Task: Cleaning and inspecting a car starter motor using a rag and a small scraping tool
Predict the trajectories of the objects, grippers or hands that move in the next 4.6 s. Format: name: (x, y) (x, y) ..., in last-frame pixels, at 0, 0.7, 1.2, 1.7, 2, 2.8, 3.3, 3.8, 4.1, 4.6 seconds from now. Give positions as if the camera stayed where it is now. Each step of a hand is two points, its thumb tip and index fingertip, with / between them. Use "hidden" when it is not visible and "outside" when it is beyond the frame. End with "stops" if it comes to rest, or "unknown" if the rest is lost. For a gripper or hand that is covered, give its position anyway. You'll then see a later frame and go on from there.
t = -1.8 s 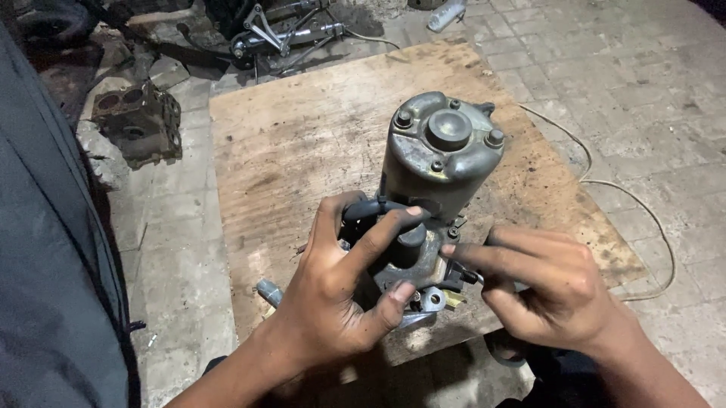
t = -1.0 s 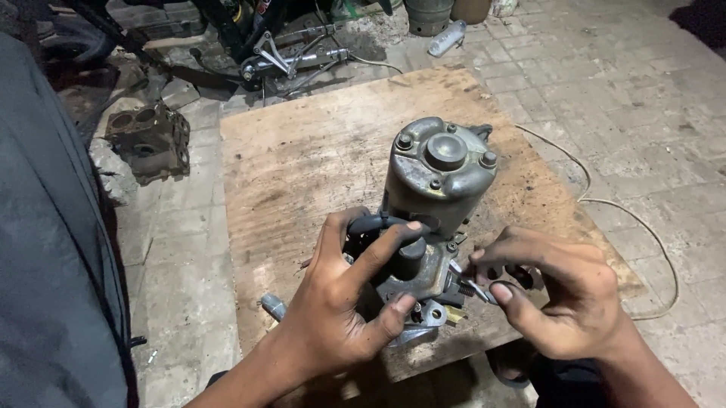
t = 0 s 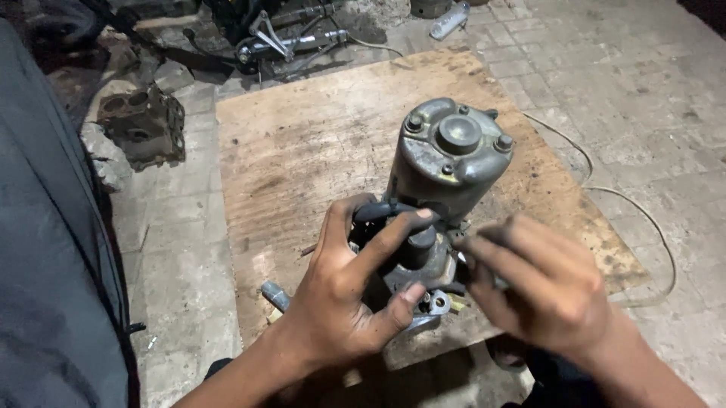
right hand: (467, 275)/(462, 253) (469, 275)/(457, 253) (473, 274)/(460, 256) (475, 271)/(463, 249) (464, 258)/(459, 241) (467, 284)/(450, 264) (466, 284)/(451, 268) (469, 284)/(453, 262) (475, 276)/(459, 264) (479, 280)/(465, 268)

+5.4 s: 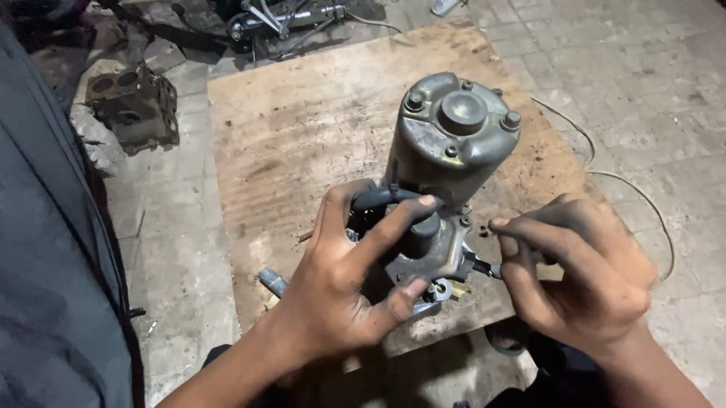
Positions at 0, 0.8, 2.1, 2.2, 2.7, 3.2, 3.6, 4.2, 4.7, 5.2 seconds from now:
right hand: (510, 233)/(504, 224) (513, 247)/(473, 237) (505, 270)/(457, 264) (527, 235)/(485, 236) (501, 216)/(485, 199) (485, 236)/(473, 223) (468, 245)/(474, 249) (467, 248)/(472, 250) (477, 236)/(470, 243) (494, 199)/(493, 199)

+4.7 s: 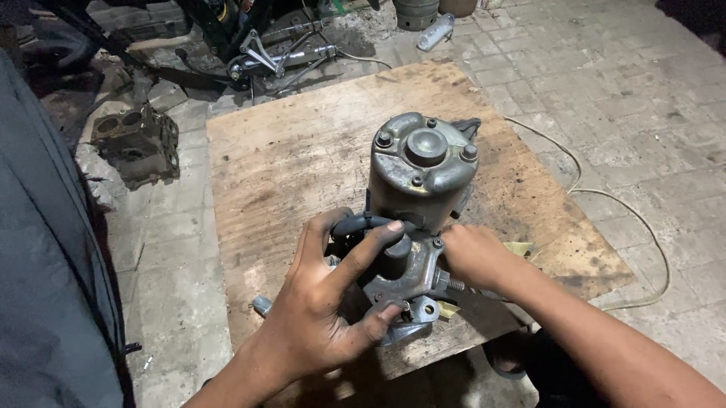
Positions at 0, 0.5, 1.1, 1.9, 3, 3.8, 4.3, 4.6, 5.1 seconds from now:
small dark grey abrasive rag piece: hidden hidden hidden hidden hidden (484, 223) (507, 219) (467, 276) (427, 283)
right hand: (463, 255)/(457, 263) (470, 220)/(470, 219) (477, 227)/(471, 209) (511, 303)/(485, 286) (506, 275)/(495, 265) (498, 227)/(496, 223) (507, 226)/(510, 219) (476, 283)/(475, 280) (440, 308)/(434, 289)

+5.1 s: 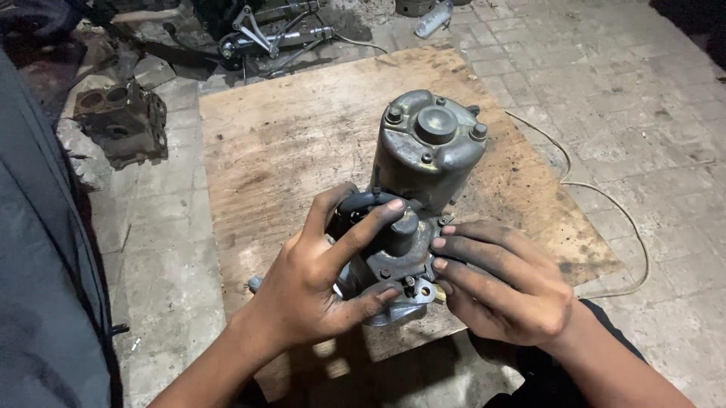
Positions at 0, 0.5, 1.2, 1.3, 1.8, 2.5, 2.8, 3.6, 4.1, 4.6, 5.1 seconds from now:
small dark grey abrasive rag piece: (431, 258) (441, 256) (428, 244) (419, 258) (427, 259) (429, 240) (426, 262) (424, 264) (418, 271) stops
right hand: (443, 283)/(438, 265) (455, 277)/(442, 263) (456, 283)/(438, 260) (450, 289)/(430, 273) (447, 278)/(431, 269) (478, 273)/(444, 260) (466, 285)/(436, 269) (448, 309)/(438, 290) (463, 270)/(442, 277) (454, 274)/(451, 276) (460, 268)/(448, 267)

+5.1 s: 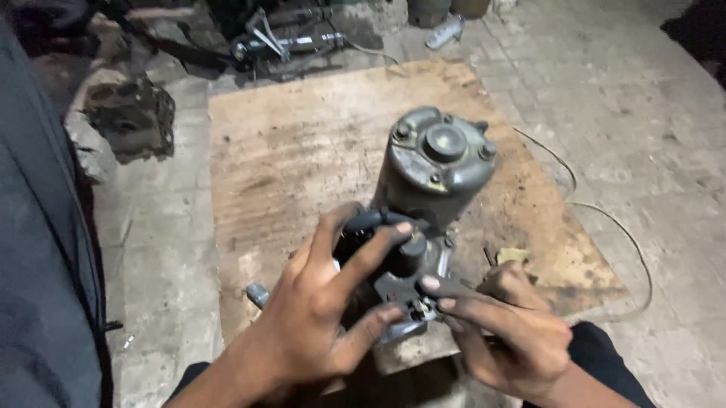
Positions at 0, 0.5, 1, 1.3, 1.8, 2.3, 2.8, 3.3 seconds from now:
right hand: (467, 292)/(455, 290) (465, 293)/(454, 290) (458, 296)/(454, 289) (463, 297)/(464, 290) (468, 296)/(463, 295) (465, 305)/(456, 297) (463, 309)/(457, 305) (462, 304)/(458, 298)

